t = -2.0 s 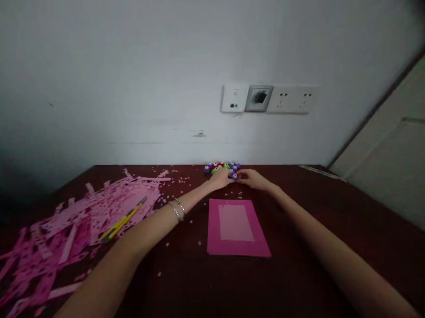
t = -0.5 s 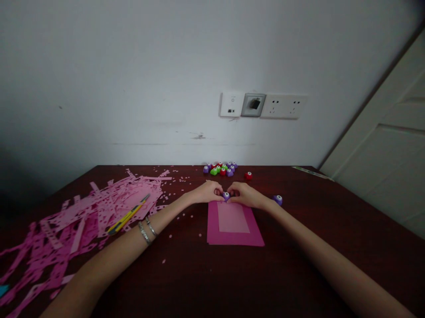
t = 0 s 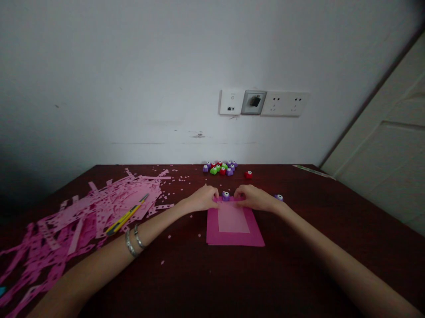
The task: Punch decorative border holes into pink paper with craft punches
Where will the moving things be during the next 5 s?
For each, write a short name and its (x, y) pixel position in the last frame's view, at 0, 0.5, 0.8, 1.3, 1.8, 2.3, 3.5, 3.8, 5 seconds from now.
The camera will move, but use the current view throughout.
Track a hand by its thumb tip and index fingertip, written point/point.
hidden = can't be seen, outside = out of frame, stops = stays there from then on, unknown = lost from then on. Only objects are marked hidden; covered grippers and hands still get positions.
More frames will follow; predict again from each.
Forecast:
left hand: (220, 207)/(219, 201) (220, 208)/(221, 205) (219, 203)/(219, 205) (219, 202)/(218, 204) (220, 200)/(217, 202) (220, 198)/(217, 200) (224, 213)/(216, 206) (224, 211)/(216, 205) (224, 198)/(221, 198)
right hand: (237, 203)/(236, 200) (237, 204)/(237, 207) (235, 202)/(236, 206) (238, 199)/(239, 203) (237, 197)/(239, 202) (238, 196)/(238, 200) (233, 197)/(224, 196) (234, 197)/(225, 194) (229, 196)/(236, 198)

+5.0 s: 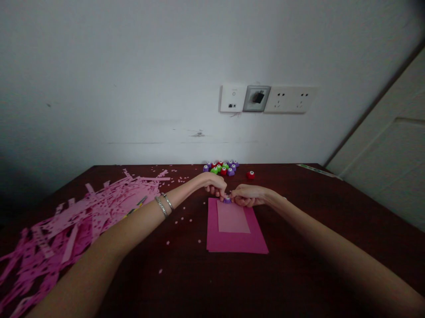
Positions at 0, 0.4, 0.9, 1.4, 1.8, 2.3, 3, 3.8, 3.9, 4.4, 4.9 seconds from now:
small purple craft punch: (227, 200) (227, 200) (227, 198) (229, 196) (248, 194) (265, 194) (269, 194) stops
small red craft punch: (250, 176) (250, 176) (250, 176) (250, 176) (250, 176) (250, 176) (250, 176) (251, 174) (250, 174) (248, 175) (226, 201)
light pink paper sheet: (233, 216) (233, 216) (235, 218) (235, 220) (234, 226) stops
left hand: (225, 201)/(222, 201) (227, 198)/(221, 198) (238, 251)/(238, 222) (233, 255)/(235, 231) (233, 254)/(236, 232) (232, 255)/(233, 237) (231, 199)/(233, 196) (250, 177)/(247, 177) (250, 178)/(247, 178) (244, 179)/(242, 179) (225, 205)/(220, 205)
right hand: (230, 198)/(238, 201) (230, 197)/(237, 200) (231, 201)/(225, 190) (232, 200)/(228, 191) (249, 196)/(247, 189) (265, 197)/(264, 191) (263, 179)/(258, 175) (254, 179)/(250, 176) (253, 178)/(251, 175) (249, 179)/(248, 175) (231, 204)/(230, 199)

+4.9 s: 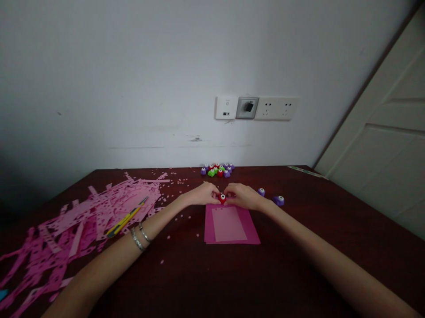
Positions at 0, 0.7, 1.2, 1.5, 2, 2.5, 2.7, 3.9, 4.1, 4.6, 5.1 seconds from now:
left hand: (221, 203)/(217, 203) (215, 199)/(215, 194) (218, 217)/(215, 212) (218, 217)/(215, 211) (212, 206)/(209, 211) (214, 209)/(208, 213) (214, 208)/(209, 212) (213, 205)/(209, 209) (212, 204)/(209, 208) stops
right hand: (227, 201)/(226, 198) (232, 201)/(230, 198) (233, 210)/(234, 208) (234, 209)/(234, 208) (231, 205)/(233, 209) (233, 206)/(236, 210) (235, 206)/(239, 211) (234, 204)/(235, 208) (233, 203)/(234, 206) (232, 201)/(232, 204) (232, 200)/(232, 203)

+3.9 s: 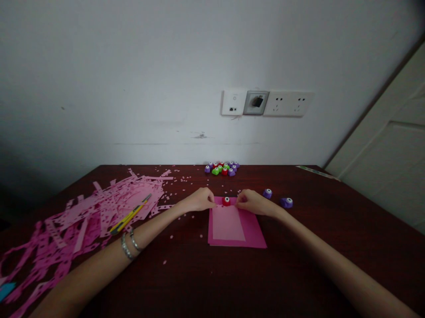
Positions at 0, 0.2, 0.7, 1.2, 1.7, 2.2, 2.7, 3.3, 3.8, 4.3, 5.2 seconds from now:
left hand: (217, 205)/(212, 209) (216, 204)/(212, 208) (215, 202)/(211, 206) (215, 202)/(211, 206) (217, 195)/(213, 197) (228, 198)/(222, 201) (227, 204)/(221, 204) (218, 208)/(211, 206) (217, 210)/(211, 205) (216, 208)/(210, 204) (229, 202)/(220, 203)
right hand: (238, 204)/(240, 208) (238, 203)/(239, 207) (237, 201)/(237, 205) (236, 200)/(237, 203) (234, 195)/(236, 198) (228, 200)/(238, 205) (229, 201)/(238, 203) (231, 201)/(233, 202) (230, 202)/(234, 206) (230, 200)/(233, 204) (228, 201)/(239, 202)

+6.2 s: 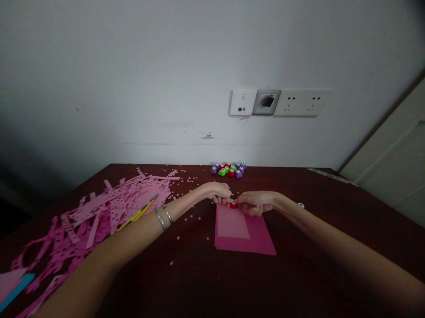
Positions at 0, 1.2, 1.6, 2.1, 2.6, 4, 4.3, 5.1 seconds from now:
left hand: (233, 205)/(229, 208) (246, 251)/(236, 218) (249, 263)/(236, 222) (246, 263)/(235, 222) (247, 262)/(235, 221) (234, 205)/(228, 206) (233, 205)/(227, 207) (229, 204)/(227, 207)
right hand: (233, 204)/(251, 207) (236, 205)/(232, 197) (236, 207)/(232, 202) (237, 206)/(232, 203) (237, 208)/(232, 203) (235, 202)/(244, 208) stops

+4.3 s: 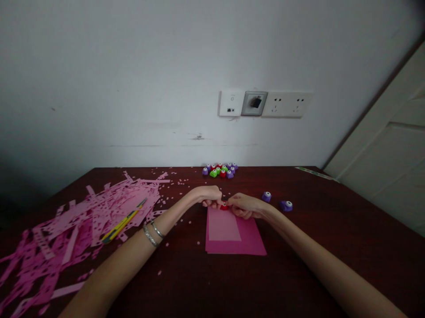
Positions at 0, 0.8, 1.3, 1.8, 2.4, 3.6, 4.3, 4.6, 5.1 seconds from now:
small red craft punch: (224, 206) (224, 206) (224, 204) (224, 204) (224, 203) (225, 203) (225, 200) (227, 196) (236, 188)
left hand: (224, 207)/(218, 209) (220, 206)/(218, 210) (230, 235)/(226, 218) (235, 241)/(232, 219) unknown
right hand: (224, 204)/(235, 209) (226, 205)/(237, 208) (228, 210)/(224, 200) (229, 207)/(223, 203) (231, 205)/(223, 202) (230, 205)/(224, 203) (230, 203)/(224, 199) (231, 200)/(226, 195) (237, 193)/(235, 191)

